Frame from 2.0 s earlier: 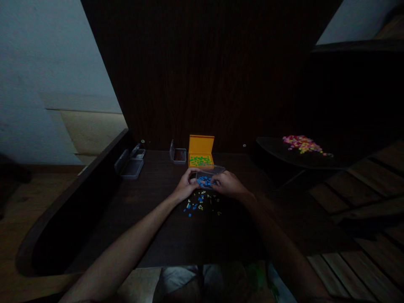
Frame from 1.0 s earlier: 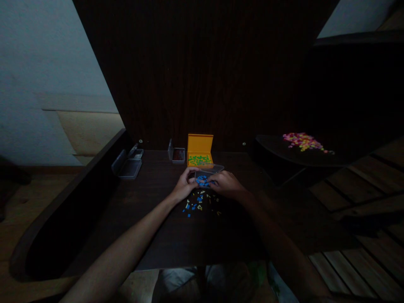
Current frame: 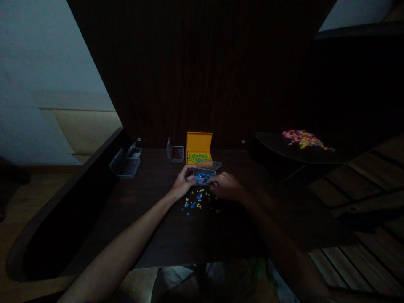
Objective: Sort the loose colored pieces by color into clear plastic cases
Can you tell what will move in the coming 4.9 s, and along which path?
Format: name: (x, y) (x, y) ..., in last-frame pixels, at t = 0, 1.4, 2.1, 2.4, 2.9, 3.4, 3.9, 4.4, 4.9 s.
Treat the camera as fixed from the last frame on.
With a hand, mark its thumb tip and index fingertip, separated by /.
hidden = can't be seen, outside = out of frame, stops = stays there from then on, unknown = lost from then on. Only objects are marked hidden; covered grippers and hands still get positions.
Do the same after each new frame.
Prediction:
right hand: (211, 187)/(205, 187) (208, 202)/(203, 198) (209, 198)/(206, 198) (208, 197)/(205, 196) (206, 199)/(204, 200) (206, 200)/(204, 199) (204, 198)/(203, 199) (207, 200)/(206, 199) (208, 200)/(207, 201)

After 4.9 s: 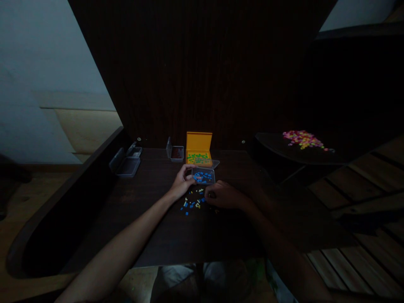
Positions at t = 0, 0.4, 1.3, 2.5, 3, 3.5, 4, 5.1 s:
small blue piece: (203, 200) (203, 200) (202, 200) (213, 179) hidden hidden hidden hidden
right hand: (207, 200)/(206, 201) (207, 201)/(207, 202) (205, 203)/(203, 199) (213, 183)/(211, 182) (212, 187)/(210, 186) (212, 187)/(207, 185) (216, 183)/(209, 184) (210, 192)/(206, 193)

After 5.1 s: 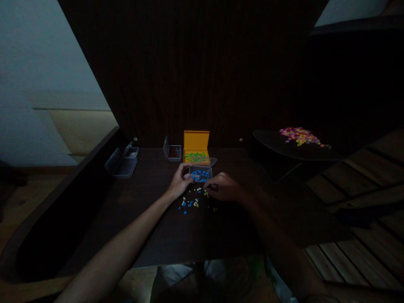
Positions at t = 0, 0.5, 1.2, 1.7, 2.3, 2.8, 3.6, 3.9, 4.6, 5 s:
small blue piece: (191, 203) (191, 203) (191, 203) (191, 203) (191, 203) (191, 203) (191, 202) (191, 202) (208, 177) hidden
right hand: (208, 191)/(204, 192) (202, 194)/(201, 192) (210, 179)/(208, 180) (211, 181)/(209, 183) (214, 181)/(207, 184) (208, 186)/(203, 187) (193, 203)/(192, 204) (193, 205)/(192, 205) (210, 181)/(208, 181) (211, 181)/(207, 181)

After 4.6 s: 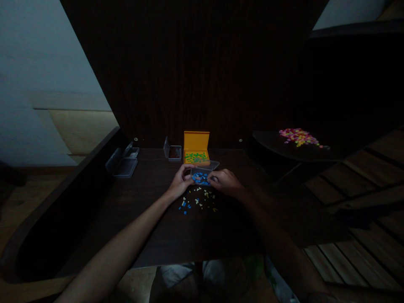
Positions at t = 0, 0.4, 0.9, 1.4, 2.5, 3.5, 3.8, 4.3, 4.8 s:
right hand: (210, 181)/(208, 182) (211, 181)/(207, 182) (214, 182)/(207, 182) (202, 201)/(197, 201) (200, 193)/(200, 193) (203, 181)/(203, 181) (205, 181)/(203, 182) (207, 183)/(201, 183) (194, 205)/(191, 205)

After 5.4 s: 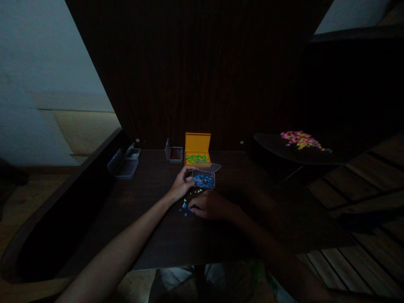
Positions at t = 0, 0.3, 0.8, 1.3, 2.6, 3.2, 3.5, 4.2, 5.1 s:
small blue piece: (190, 210) (190, 209) (190, 210) (191, 211) (192, 211) (191, 214) (191, 214) (191, 213) (205, 183)
right hand: (193, 211)/(191, 211) (193, 212)/(189, 209) (194, 212)/(190, 211) (195, 213)/(192, 211) (199, 213)/(196, 212) (197, 217)/(195, 217) (195, 217)/(193, 215) (193, 215)/(192, 212) (205, 190)/(204, 188)

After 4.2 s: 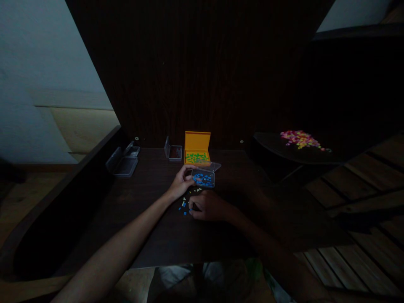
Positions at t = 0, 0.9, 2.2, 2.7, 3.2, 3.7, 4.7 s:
small round blue piece: (185, 214) (185, 214) (185, 214) (185, 214) (185, 214) (185, 214) (196, 193)
small blue piece: (190, 212) (204, 182) hidden hidden hidden hidden hidden
right hand: (192, 214)/(191, 211) (205, 189)/(204, 187) (207, 182)/(203, 181) (209, 183)/(204, 184) (210, 184)/(204, 186) (207, 187)/(201, 186) (198, 195)/(196, 194)

